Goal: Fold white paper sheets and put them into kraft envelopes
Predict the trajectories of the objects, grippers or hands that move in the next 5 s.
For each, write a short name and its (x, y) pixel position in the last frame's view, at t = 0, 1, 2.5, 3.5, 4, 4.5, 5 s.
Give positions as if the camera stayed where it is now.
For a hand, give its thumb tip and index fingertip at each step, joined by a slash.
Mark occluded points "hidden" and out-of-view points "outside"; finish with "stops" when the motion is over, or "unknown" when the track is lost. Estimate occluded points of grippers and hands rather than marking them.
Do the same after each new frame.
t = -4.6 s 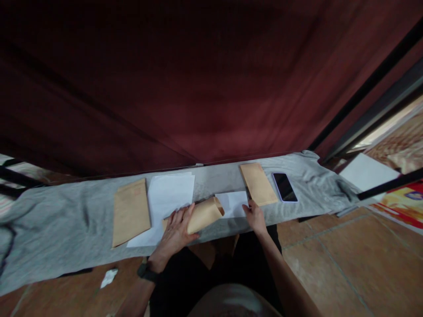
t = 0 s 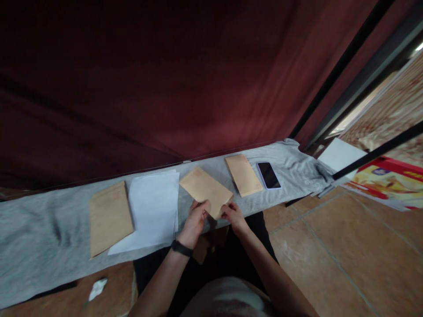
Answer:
left hand: (210, 202)/(206, 199) (208, 180)/(207, 170) (212, 214)/(216, 205) (206, 211)/(209, 207) (214, 219)/(217, 207) (215, 223)/(210, 209) (212, 228)/(208, 210)
right hand: (222, 206)/(222, 204) (223, 208)/(217, 202) (224, 210)/(218, 205) (214, 220)/(209, 210) (223, 215)/(218, 206) (224, 215)/(218, 206) (213, 222)/(209, 211)

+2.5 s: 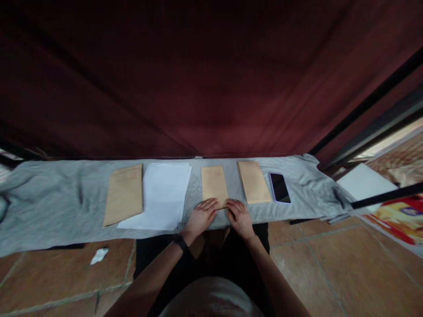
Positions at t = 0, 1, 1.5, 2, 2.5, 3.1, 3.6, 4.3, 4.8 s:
left hand: (217, 213)/(222, 205) (211, 209)/(215, 206) (218, 218)/(222, 207) (217, 223)/(216, 208) (213, 226)/(213, 208) (220, 228)/(214, 209) (212, 226)/(215, 208) (220, 224)/(217, 208) (209, 217)/(208, 205)
right hand: (229, 212)/(224, 206) (217, 219)/(214, 208) (227, 217)/(224, 207) (228, 217)/(224, 207) (216, 221)/(214, 209) (227, 217)/(225, 206) (222, 220)/(220, 207) (226, 217)/(224, 207) (227, 217)/(224, 206)

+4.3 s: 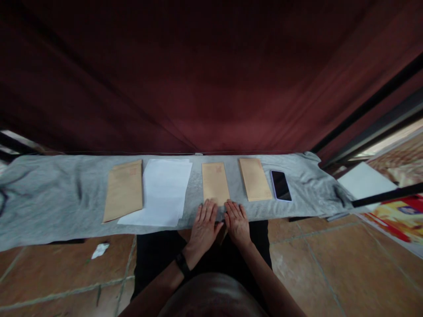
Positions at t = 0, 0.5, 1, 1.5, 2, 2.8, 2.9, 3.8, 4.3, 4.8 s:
kraft envelope: (215, 184) (215, 184) (215, 184) (222, 176) (222, 186) (218, 184) stops
left hand: (220, 221)/(217, 205) (210, 214)/(209, 202) (210, 203)/(206, 192) (224, 199)/(220, 191) (222, 204)/(218, 200) (223, 199)/(226, 190) (227, 193)/(229, 183) (225, 183)/(228, 174) (225, 196)/(232, 188) (224, 218)/(226, 200)
right hand: (227, 215)/(225, 204) (227, 214)/(224, 203) (228, 214)/(223, 203) (233, 202)/(228, 202) (227, 206)/(223, 212) (225, 217)/(221, 205) stops

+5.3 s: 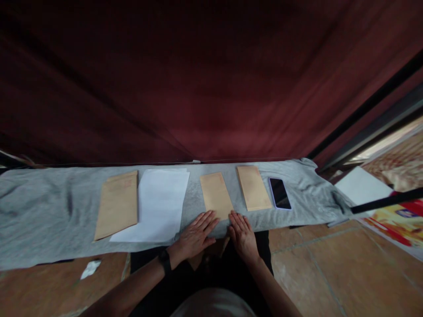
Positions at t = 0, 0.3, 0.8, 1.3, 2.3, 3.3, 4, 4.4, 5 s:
kraft envelope: (216, 195) (216, 195) (216, 195) (217, 194) (256, 187) stops
left hand: (215, 240)/(220, 222) (214, 241)/(219, 222) (214, 241)/(218, 222) (214, 239)/(218, 221) (213, 237)/(218, 220) (214, 236)/(218, 220) (205, 232)/(206, 215) (176, 224)/(164, 216) (170, 226)/(170, 219)
right hand: (232, 229)/(229, 216) (230, 224)/(226, 213) (235, 221)/(232, 211) (230, 212)/(231, 212) (264, 202)/(266, 209) (263, 204)/(264, 208) (262, 207)/(261, 213) (240, 217)/(238, 217) (234, 217)/(233, 215)

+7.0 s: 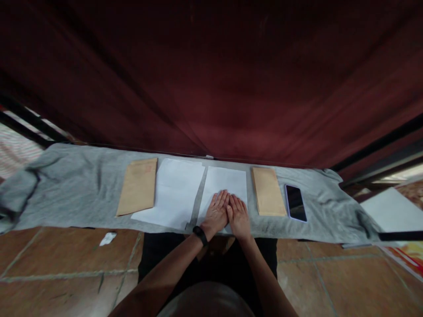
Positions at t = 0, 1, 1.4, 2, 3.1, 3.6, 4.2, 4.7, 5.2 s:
left hand: (227, 209)/(231, 196) (229, 213)/(225, 197) (228, 212)/(226, 197) (225, 199)/(228, 187) (220, 180)/(219, 170) (221, 181)/(219, 170) (227, 209)/(230, 197) (218, 227)/(225, 211) (220, 236)/(227, 216)
right hand: (228, 207)/(229, 196) (233, 214)/(235, 202) (236, 216)/(239, 202) (230, 196)/(229, 187) (227, 179)/(231, 171) (221, 205)/(225, 193) (228, 212)/(229, 199) (232, 218)/(235, 204) (226, 232)/(227, 214)

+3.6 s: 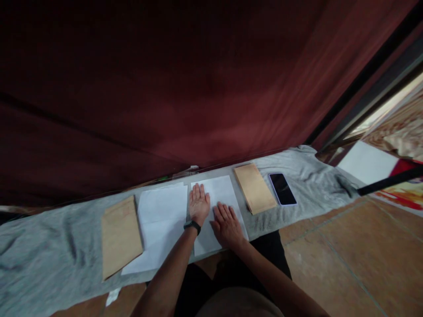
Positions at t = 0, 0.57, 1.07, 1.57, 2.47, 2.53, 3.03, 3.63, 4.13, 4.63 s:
left hand: (207, 196)/(202, 185) (220, 223)/(220, 209) (217, 246)/(219, 227) (221, 255)/(222, 231) (223, 246)/(222, 226) (223, 245)/(221, 225) (215, 248)/(209, 227) (216, 220)/(217, 207) (199, 208)/(197, 198) unknown
right hand: (214, 222)/(214, 207) (222, 226)/(220, 212) (228, 231)/(226, 215) (226, 248)/(221, 230) (224, 245)/(218, 227) (223, 245)/(219, 227) (238, 241)/(235, 223) (224, 233)/(219, 218) (231, 214)/(228, 200) (227, 195)/(228, 184)

